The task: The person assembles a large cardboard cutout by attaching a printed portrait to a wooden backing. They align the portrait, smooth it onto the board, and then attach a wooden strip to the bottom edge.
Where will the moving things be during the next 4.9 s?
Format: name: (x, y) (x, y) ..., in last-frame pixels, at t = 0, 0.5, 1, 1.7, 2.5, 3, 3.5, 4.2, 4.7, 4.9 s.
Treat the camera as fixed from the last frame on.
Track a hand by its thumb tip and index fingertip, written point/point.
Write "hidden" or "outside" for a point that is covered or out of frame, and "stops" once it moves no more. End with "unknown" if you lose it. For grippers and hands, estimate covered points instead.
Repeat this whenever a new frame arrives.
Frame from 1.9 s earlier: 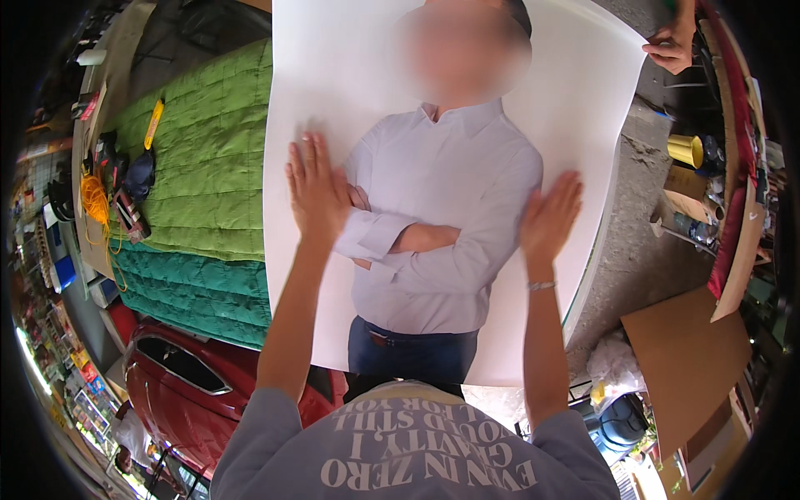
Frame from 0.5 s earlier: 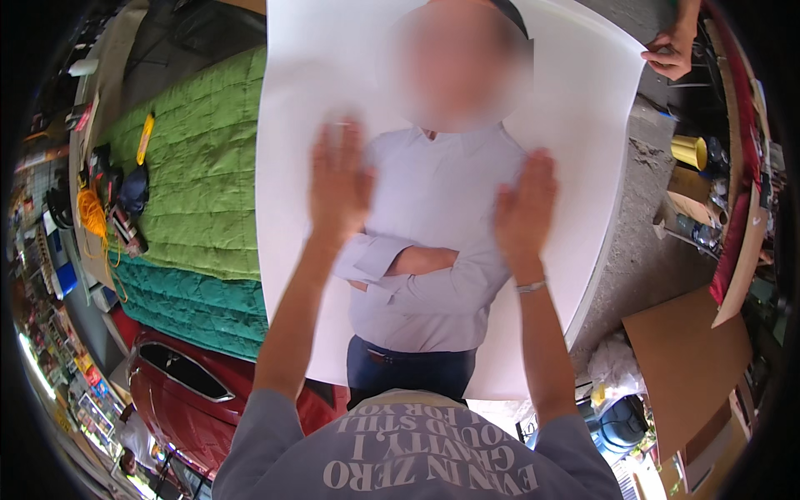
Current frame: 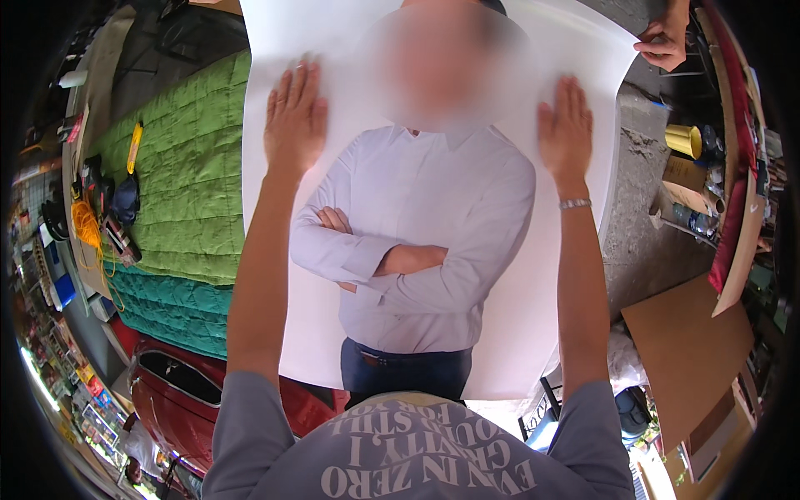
left hand: (321, 100)/(313, 64) (409, 114)/(399, 71) (296, 99)/(275, 69) (317, 82)/(296, 50) (368, 62)/(358, 27) (376, 80)/(370, 41) (371, 30)/outside (427, 29)/outside (240, 120)/(228, 94) (198, 218)/(185, 196)
right hand: (543, 105)/(565, 78) (445, 126)/(462, 85) (561, 105)/(587, 84) (527, 80)/(551, 53) (480, 65)/(497, 32) (495, 89)/(521, 60) (502, 36)/(521, 10) (475, 31)/(499, 5) (569, 112)/(598, 93) (556, 132)/(589, 113)

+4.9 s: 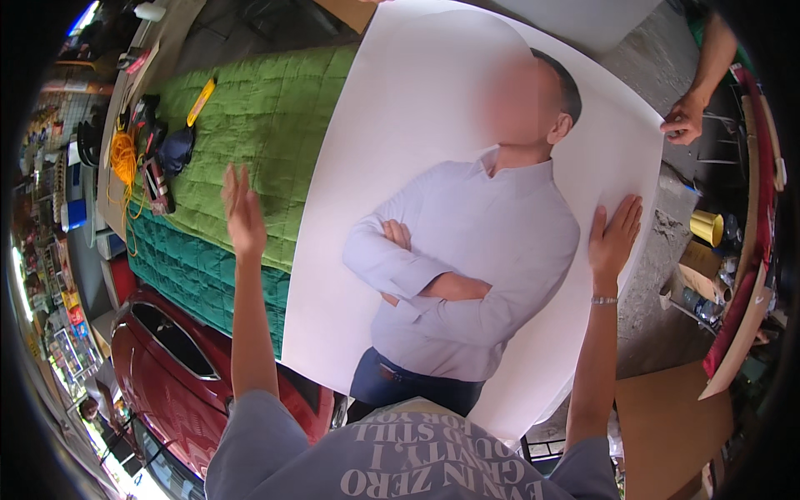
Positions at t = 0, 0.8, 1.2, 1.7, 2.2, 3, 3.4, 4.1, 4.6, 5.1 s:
left hand: (253, 191)/(245, 166) (257, 276)/(243, 255) (257, 277)/(244, 255) (257, 274)/(247, 253) (271, 284)/(256, 266) (263, 361)/(249, 347) (429, 381)/(417, 351) (342, 364)/(316, 343) (425, 372)/(401, 349) (450, 362)/(423, 348)
right hand: (600, 203)/(632, 191) (377, 90)/(405, 56) (358, 125)/(382, 88) (359, 124)/(374, 89) (411, 340)/(432, 315) (521, 387)/(550, 375) (504, 389)/(534, 370) (509, 393)/(538, 380) (537, 340)/(572, 318) (542, 339)/(564, 306)

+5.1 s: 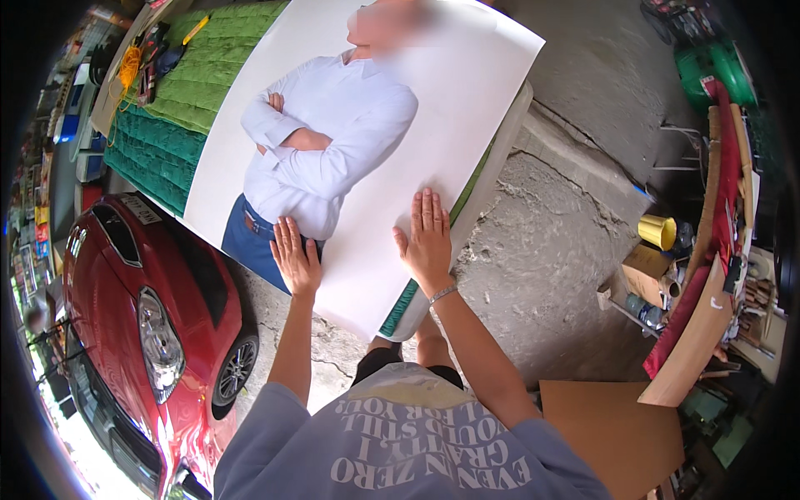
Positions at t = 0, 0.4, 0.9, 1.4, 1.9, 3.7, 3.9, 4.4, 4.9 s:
left hand: (309, 240)/(287, 218) (307, 243)/(287, 220) (305, 252)/(283, 233) (367, 199)/(327, 189) (522, 146)/(486, 128) (474, 149)/(441, 140) (468, 147)/(438, 140) (416, 91)/(382, 93) (380, 16)/(350, 16)
right hand: (396, 224)/(421, 192) (434, 157)/(460, 122) (495, 66)/(517, 43) (458, 78)/(464, 45) (451, 53)/(440, 26) (478, 58)/(464, 28) (418, 34)/(403, 7) (326, 7)/outside (325, 6)/outside

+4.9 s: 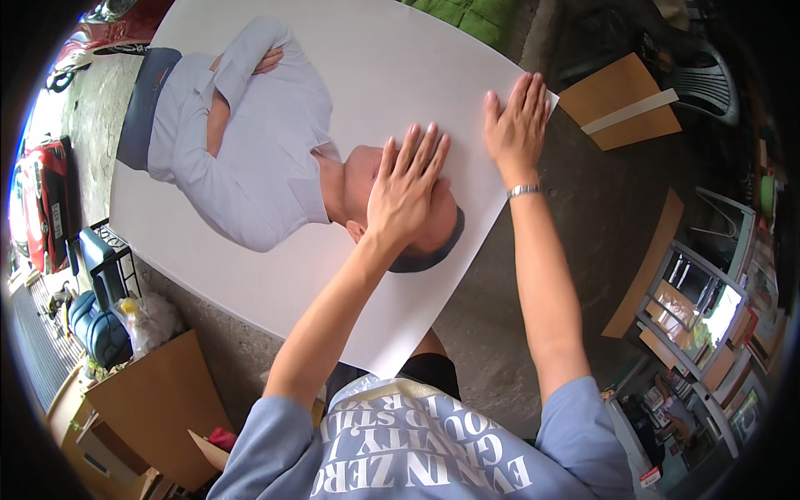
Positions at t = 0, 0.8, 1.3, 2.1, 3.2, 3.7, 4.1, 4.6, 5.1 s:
large printed portrait on white backing: (262, 144) (262, 144) (262, 144) (266, 134) (248, 134) (248, 127) (294, 124) (251, 115) (246, 131)
left hand: (445, 180)/(445, 137) (424, 349)/(412, 319) (498, 294)/(478, 258) (418, 326)/(428, 311) (416, 326)/(418, 323) (420, 326)/(420, 321) (416, 330)/(413, 331) (415, 325)/(414, 326) (423, 325)/(423, 326)
right hand: (489, 93)/(530, 74) (382, 32)/outside (379, 52)/(398, 6) (512, 58)/(531, 63) (404, 320)/(362, 314) (407, 296)/(360, 279) (414, 215)/(383, 179) (449, 117)/(432, 70) (246, 234)/(206, 191)

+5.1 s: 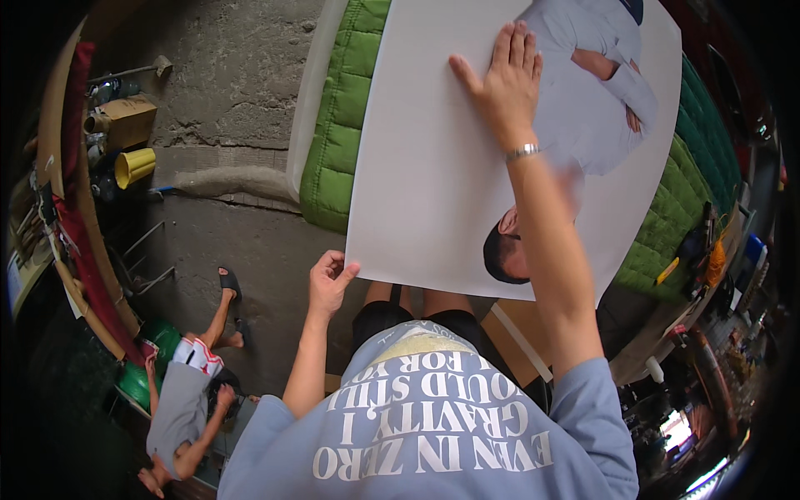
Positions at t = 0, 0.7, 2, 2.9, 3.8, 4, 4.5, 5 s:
large printed portrait on white backing: (569, 100) (573, 97) (512, 79) (520, 134) (544, 90) (536, 97) (521, 111) (532, 110)
left hand: (358, 264)/(351, 261) (360, 268)/(354, 262) (311, 253)/(313, 253) (325, 255)/(326, 257) (327, 257)/(324, 256) (325, 261)/(322, 260) (322, 270)/(317, 272) (323, 270)/(318, 272)
right hand: (448, 65)/(508, 27) (447, 90)/(502, 50) (563, 260)/(598, 247) (421, 269)/(426, 232) (567, 269)/(596, 257) (594, 237)/(621, 225) (646, 40)/(663, 34) outside

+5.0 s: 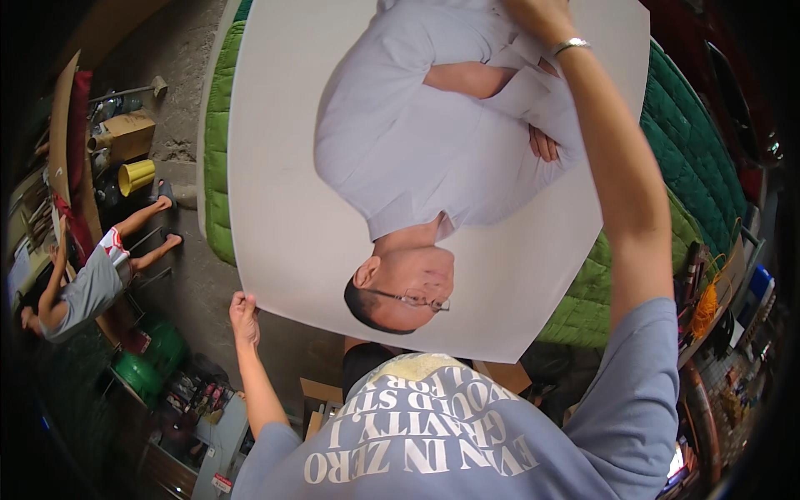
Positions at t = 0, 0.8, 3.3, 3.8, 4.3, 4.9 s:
large printed portrait on white backing: (440, 144) (447, 123) (427, 123) stops
left hand: (250, 296)/(249, 296) (258, 277)/(260, 276) (177, 291)/(180, 287) (62, 233)/(64, 216) (163, 239)/(170, 241) (131, 66)/(137, 67)
right hand: outside (519, 269)/(554, 252) unknown

